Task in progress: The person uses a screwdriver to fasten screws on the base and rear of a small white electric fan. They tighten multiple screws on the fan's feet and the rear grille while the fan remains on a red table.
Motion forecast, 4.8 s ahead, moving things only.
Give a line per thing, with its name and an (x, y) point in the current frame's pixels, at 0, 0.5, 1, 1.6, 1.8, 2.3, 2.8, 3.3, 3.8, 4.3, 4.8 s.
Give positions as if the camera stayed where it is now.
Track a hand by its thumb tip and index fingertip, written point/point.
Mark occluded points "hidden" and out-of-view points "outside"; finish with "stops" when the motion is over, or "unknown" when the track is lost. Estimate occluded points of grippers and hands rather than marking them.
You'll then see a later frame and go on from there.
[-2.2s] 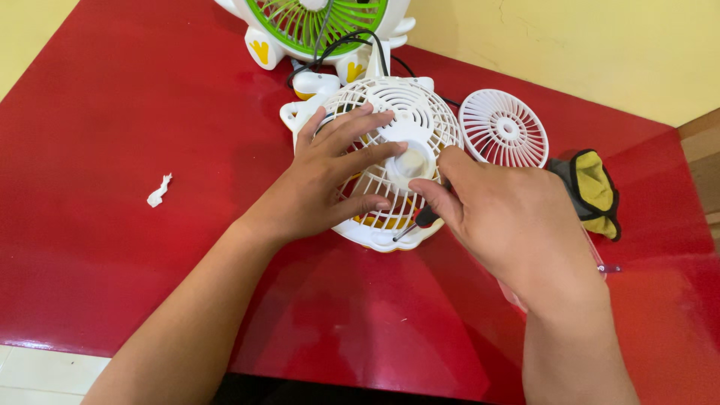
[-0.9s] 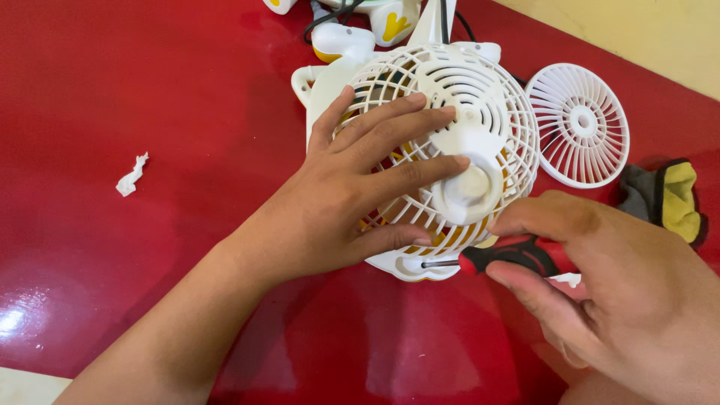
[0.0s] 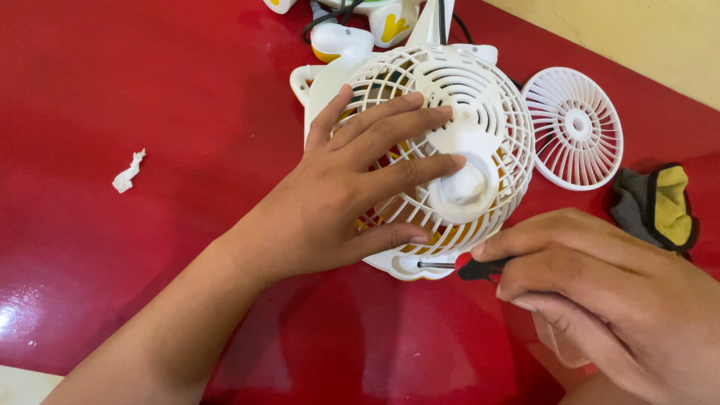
red and black screwdriver: (484, 267) (484, 265) (479, 264) (480, 267) (485, 264) (469, 285) (479, 268) (480, 256) (490, 245) (494, 261) (486, 271)
right hand: (523, 304)/(509, 288) (487, 303)/(481, 230) (482, 290)/(483, 214) (485, 277)/(506, 244) (489, 290)/(514, 239) (464, 310)/(460, 271) (456, 279)/(474, 236) (464, 286)/(500, 214) (494, 271)/(511, 211) (498, 273)/(515, 209) (488, 291)/(491, 231)

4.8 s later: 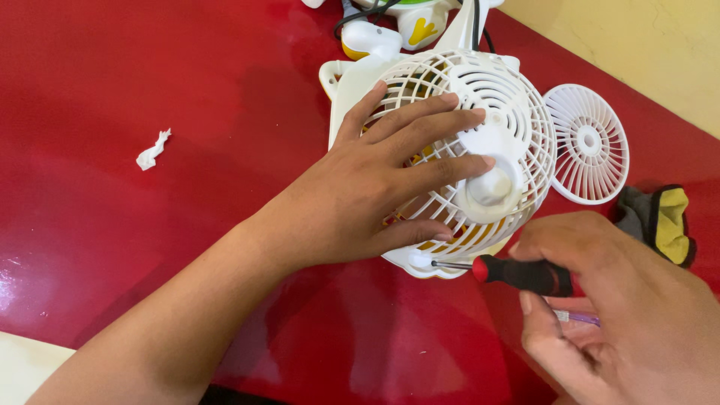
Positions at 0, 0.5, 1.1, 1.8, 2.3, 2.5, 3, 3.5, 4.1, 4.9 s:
red and black screwdriver: (509, 272) (505, 274) (502, 250) (509, 255) (508, 253) (504, 266) (510, 272) (517, 272) (524, 263) (524, 260)
right hand: (509, 291)/(516, 233) (517, 305)/(509, 247) (511, 283)/(524, 223) (556, 275)/(552, 255) (539, 248)/(510, 209) (542, 281)/(539, 269) (520, 290)/(515, 246) (517, 291)/(538, 237) (521, 270)/(530, 221) (523, 269)/(543, 215)

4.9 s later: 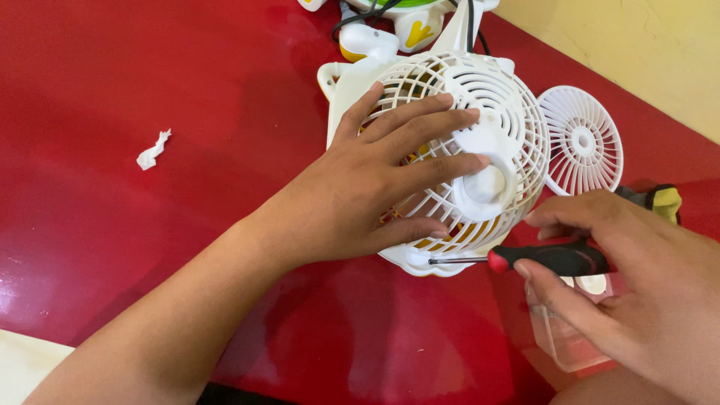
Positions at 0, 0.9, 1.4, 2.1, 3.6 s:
red and black screwdriver: (521, 258) (518, 261) (509, 254) (499, 257) (502, 256)
right hand: (520, 266)/(540, 212) (531, 285)/(542, 239) (507, 271)/(523, 219) (488, 285)/(509, 231) (511, 275)/(522, 241)

